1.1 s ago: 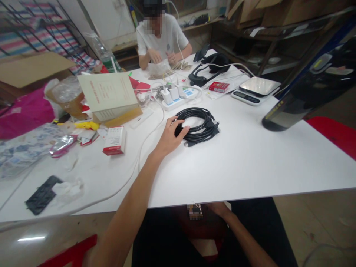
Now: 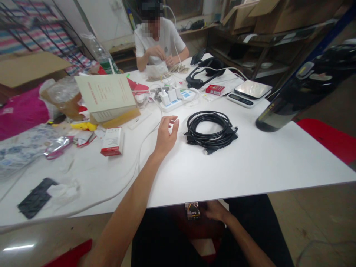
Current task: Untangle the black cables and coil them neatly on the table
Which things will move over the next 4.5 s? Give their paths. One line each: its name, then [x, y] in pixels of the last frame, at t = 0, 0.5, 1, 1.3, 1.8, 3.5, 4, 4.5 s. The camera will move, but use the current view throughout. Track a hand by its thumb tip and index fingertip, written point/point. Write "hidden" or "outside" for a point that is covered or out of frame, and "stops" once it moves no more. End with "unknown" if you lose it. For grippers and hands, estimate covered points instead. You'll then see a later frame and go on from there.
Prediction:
left hand: [178, 121]/[178, 119] [170, 118]/[172, 119] [172, 119]/[173, 120] stops
right hand: [199, 208]/[195, 198] [198, 201]/[195, 196] [198, 203]/[197, 201] [200, 206]/[201, 209] [200, 207]/[199, 209] [197, 210]/[196, 204] unknown

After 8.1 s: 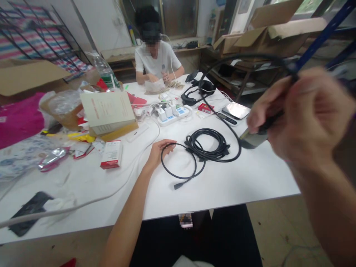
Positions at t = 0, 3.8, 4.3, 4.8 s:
black HDMI cable: [214, 130] [174, 176] stops

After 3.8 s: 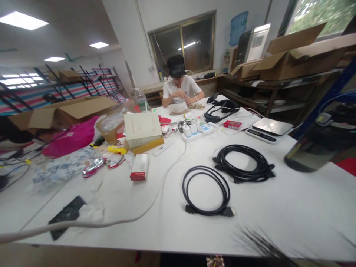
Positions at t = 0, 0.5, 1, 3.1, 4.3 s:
black HDMI cable: [243, 161] [243, 161] [243, 161] [237, 120] [196, 163]

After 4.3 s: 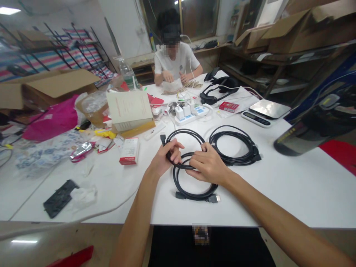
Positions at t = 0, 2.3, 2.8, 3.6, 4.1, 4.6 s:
black HDMI cable: [186, 148] [198, 173] stops
black HDMI cable: [233, 145] [235, 134] [240, 122] [202, 109] [203, 110] [217, 109]
right hand: [186, 165]/[195, 168] [225, 141]/[231, 141] [243, 101]/[246, 115] [194, 74]/[197, 90] [227, 45]/[220, 82] [265, 12]/[244, 59]

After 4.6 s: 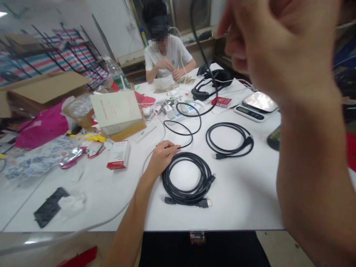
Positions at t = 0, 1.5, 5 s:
black HDMI cable: [195, 110] [177, 118] [177, 162]
left hand: [179, 150]/[182, 148] [185, 160]/[183, 150] [153, 134]/[158, 136]
right hand: outside/[212, 51] [160, 104]/[174, 112] [201, 242]/[198, 241]

